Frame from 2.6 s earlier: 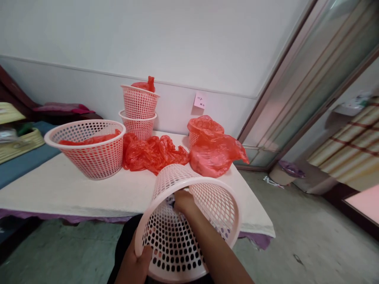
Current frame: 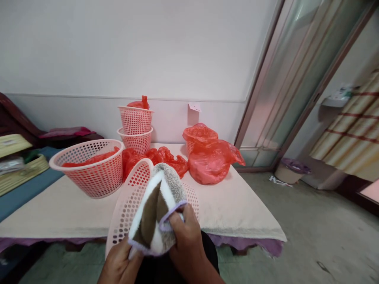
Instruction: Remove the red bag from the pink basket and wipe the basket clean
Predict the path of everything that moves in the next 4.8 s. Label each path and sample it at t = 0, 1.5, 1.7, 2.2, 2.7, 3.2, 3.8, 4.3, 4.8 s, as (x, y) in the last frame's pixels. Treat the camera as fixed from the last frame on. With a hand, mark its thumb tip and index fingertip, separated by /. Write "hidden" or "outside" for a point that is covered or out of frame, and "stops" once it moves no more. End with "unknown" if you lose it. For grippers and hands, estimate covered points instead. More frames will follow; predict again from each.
pink perforated plastic basket: (145, 207) (149, 210) (147, 206) (153, 203) (157, 205) (156, 222) (158, 190) (154, 194) (174, 191)
brown and white striped cloth: (157, 210) (177, 181) (168, 209) (176, 235) (196, 217) (184, 212) (205, 203) (205, 221) (182, 233)
left hand: (146, 244)/(150, 237) (159, 251)/(163, 254) (151, 234)/(158, 223) (158, 205)/(162, 201) (178, 247)/(179, 216) (151, 203)/(160, 192) (128, 193)/(133, 182) (118, 201)/(117, 198) (161, 220)/(162, 214)
right hand: (172, 228)/(163, 207) (182, 198)/(176, 182) (167, 234)/(156, 216) (155, 270)/(167, 239) (181, 233)/(193, 213) (183, 239)/(182, 215) (194, 221)/(206, 211) (194, 223)/(201, 213) (176, 232)/(175, 225)

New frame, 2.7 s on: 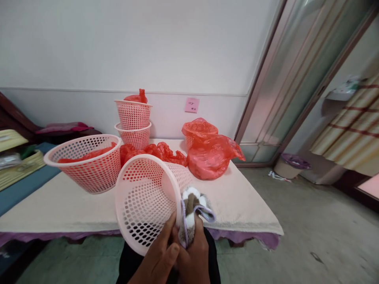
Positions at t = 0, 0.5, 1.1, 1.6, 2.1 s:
pink perforated plastic basket: (154, 201) (152, 219) (155, 187) (151, 190) (172, 187)
brown and white striped cloth: (194, 213) (181, 208) (203, 199) (203, 217) (179, 228)
left hand: (175, 243)/(176, 213) (148, 200)/(156, 189) (123, 190)/(128, 178) (114, 197)/(113, 194) (158, 216)/(160, 209)
right hand: (178, 229)/(191, 209) (181, 235)/(179, 212) (192, 217)/(204, 207) (191, 219)/(199, 209) (173, 227)/(173, 220)

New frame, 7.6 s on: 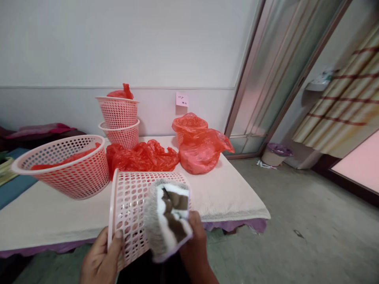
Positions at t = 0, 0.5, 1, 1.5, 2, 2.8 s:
pink perforated plastic basket: (145, 211) (156, 202) (146, 215) (152, 206) (145, 216) (149, 198)
brown and white striped cloth: (169, 219) (169, 222) (169, 225) (162, 229) (158, 228) (150, 227)
left hand: (126, 227)/(127, 221) (130, 214)/(136, 209) (129, 200)/(137, 193) (141, 193)/(154, 188) (164, 275)/(166, 243) (138, 231)/(135, 218)

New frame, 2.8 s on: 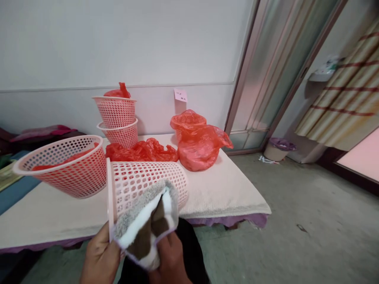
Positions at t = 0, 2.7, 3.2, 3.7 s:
pink perforated plastic basket: (145, 196) (127, 191) (133, 200) (137, 208)
brown and white striped cloth: (146, 223) hidden hidden (188, 219)
left hand: (133, 227)/(131, 215) (112, 213)/(110, 203) unknown

